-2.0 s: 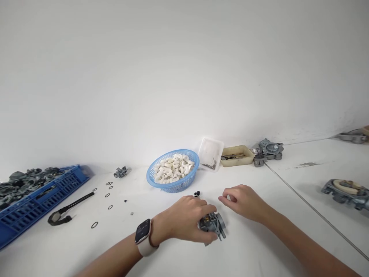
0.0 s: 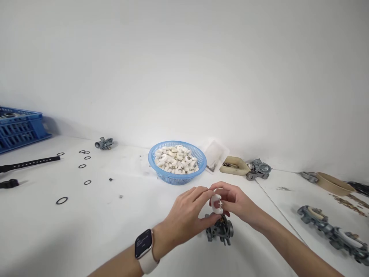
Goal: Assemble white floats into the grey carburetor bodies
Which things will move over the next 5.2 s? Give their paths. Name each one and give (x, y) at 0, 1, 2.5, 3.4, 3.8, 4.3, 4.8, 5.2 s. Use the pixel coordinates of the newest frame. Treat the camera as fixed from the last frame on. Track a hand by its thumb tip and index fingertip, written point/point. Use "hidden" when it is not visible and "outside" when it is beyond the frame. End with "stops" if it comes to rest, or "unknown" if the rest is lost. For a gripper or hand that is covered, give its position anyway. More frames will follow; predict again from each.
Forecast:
white plastic float: (217, 204) (217, 221) stops
left hand: (218, 212)/(218, 197) (224, 235)/(219, 217) (222, 229)/(222, 216) (220, 225)/(222, 215) (221, 227)/(224, 214) (222, 226)/(221, 218) stops
right hand: (214, 202)/(209, 193) (208, 168)/(209, 165) (227, 207)/(227, 207) (227, 211)/(221, 210) (234, 222)/(222, 213) (234, 229)/(220, 215) stops

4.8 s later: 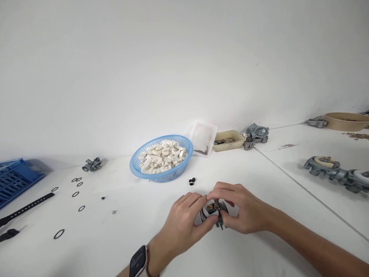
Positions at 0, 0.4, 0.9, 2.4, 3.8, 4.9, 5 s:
left hand: (213, 214)/(212, 206) (212, 215)/(213, 204) (213, 218)/(208, 197) (190, 197)/(191, 198) (201, 201)/(201, 198) (213, 223)/(208, 206) (214, 224)/(208, 206)
right hand: (226, 211)/(207, 203) (227, 213)/(207, 202) (218, 187)/(223, 198) (221, 189)/(222, 193) (218, 188)/(221, 198) (221, 189)/(226, 201) (221, 190)/(225, 200)

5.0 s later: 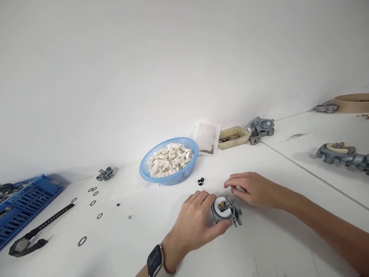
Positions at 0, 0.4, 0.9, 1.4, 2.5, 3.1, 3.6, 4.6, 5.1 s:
right hand: (231, 187)/(236, 197) (230, 188)/(243, 198) (230, 188)/(240, 198) (232, 190)/(239, 198) (235, 191)/(242, 200) stops

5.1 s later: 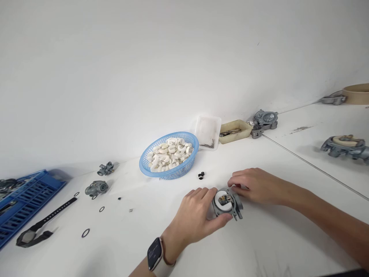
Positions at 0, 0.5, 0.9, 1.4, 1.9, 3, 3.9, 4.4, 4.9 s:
right hand: (235, 187)/(245, 194) (234, 187)/(245, 194) (234, 187)/(243, 195) (233, 187)/(242, 195) (234, 188)/(241, 195) (234, 187)/(238, 194) (234, 196)/(229, 196) (236, 204)/(231, 197) (236, 204)/(231, 197)

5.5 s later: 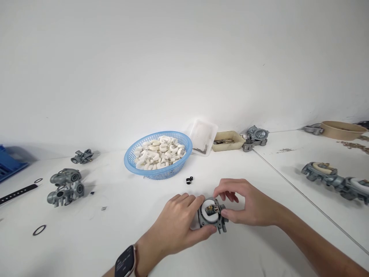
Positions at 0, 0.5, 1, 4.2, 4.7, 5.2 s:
grey carburetor body: (213, 215) (211, 215) (297, 155) hidden hidden hidden
white plastic float: (210, 212) (209, 211) (299, 149) hidden hidden hidden
grey carburetor body: (66, 195) (66, 195) (66, 195) (62, 187) (60, 188) (168, 202)
left hand: (215, 227)/(206, 207) (199, 205)/(198, 196) (207, 220)/(203, 209) (70, 192)/(61, 189) (75, 189)/(67, 184) (173, 209)/(166, 178)
right hand: (224, 215)/(214, 201) (216, 237)/(197, 199) (294, 156)/(290, 135) (225, 188)/(223, 186) (222, 193)/(220, 191) (216, 208)/(203, 191)

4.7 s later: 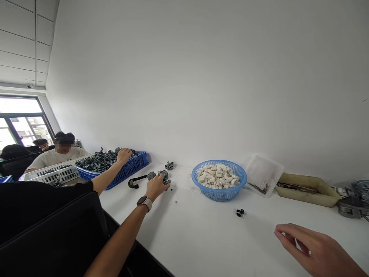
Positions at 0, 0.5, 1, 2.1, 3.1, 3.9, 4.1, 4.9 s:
grey carburetor body: (164, 178) (216, 209) (252, 217) (255, 234) (251, 234) (252, 240) (245, 232) (240, 227)
white plastic float: hidden hidden hidden hidden hidden (226, 174) (235, 190) (247, 222)
left hand: (168, 182)/(165, 178) (221, 218)/(219, 194) (250, 223)/(246, 206) (252, 250)/(254, 219) (260, 259)/(255, 227) (263, 267)/(258, 228) (260, 248)/(249, 222) (262, 246)/(249, 216)
right hand: (277, 238)/(277, 238) (264, 245)/(254, 225) (264, 232)/(256, 207) (280, 258)/(254, 227) (237, 189)/(239, 183) (224, 176)/(229, 179) (234, 186)/(238, 195) (238, 212)/(235, 202)

